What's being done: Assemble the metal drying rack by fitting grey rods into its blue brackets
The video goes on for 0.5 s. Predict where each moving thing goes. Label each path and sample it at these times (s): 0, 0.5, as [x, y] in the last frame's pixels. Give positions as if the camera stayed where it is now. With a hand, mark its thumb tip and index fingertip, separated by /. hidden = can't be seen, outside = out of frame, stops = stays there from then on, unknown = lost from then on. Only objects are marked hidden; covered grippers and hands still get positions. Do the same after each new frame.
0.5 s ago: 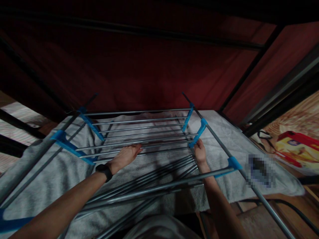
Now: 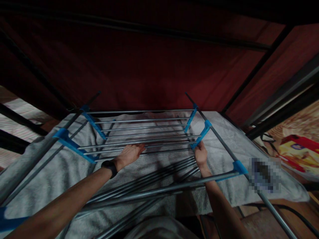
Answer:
grey metal rod: [143, 146] [148, 149]

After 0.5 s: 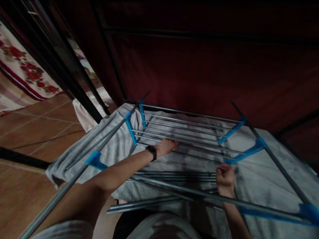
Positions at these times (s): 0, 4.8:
right hand: [219, 168]/[221, 163] [190, 152]/[187, 150]

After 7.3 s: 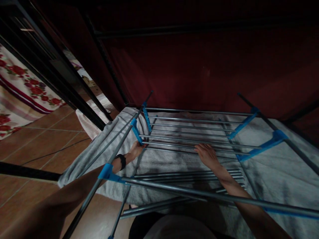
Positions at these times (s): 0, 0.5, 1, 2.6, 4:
metal drying rack with blue brackets: [188, 141] [187, 141] [185, 139] [183, 139] [181, 139]
grey metal rod: [189, 153] [194, 154] [195, 153] [181, 150] [179, 151]
right hand: [196, 150]/[195, 150] [205, 154]/[200, 149] [246, 168]/[244, 159] [243, 166]/[239, 161] [241, 176]/[240, 168]

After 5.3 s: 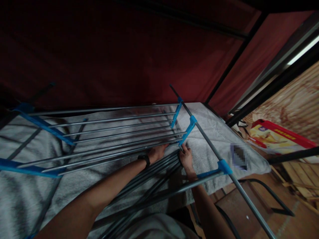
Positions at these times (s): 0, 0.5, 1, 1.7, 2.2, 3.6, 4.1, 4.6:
metal drying rack with blue brackets: [127, 143] [127, 143] [127, 143] [128, 145] [134, 146] [130, 150] [132, 149] [138, 146]
grey metal rod: [127, 157] [127, 157] [127, 158] [126, 155] [133, 156] [137, 155] [138, 156] [142, 155]
left hand: [167, 151]/[171, 145] [166, 151]/[171, 146] [167, 151]/[173, 146] [166, 152]/[172, 146] [160, 154]/[164, 153] [61, 176]/[63, 174] [58, 189]/[65, 180] unknown
right hand: [182, 151]/[182, 144] [183, 152]/[182, 144] [182, 152]/[182, 144] [181, 152]/[182, 145] [166, 155]/[162, 148] [150, 156]/[147, 154] [151, 156]/[148, 154] [154, 156]/[151, 154]

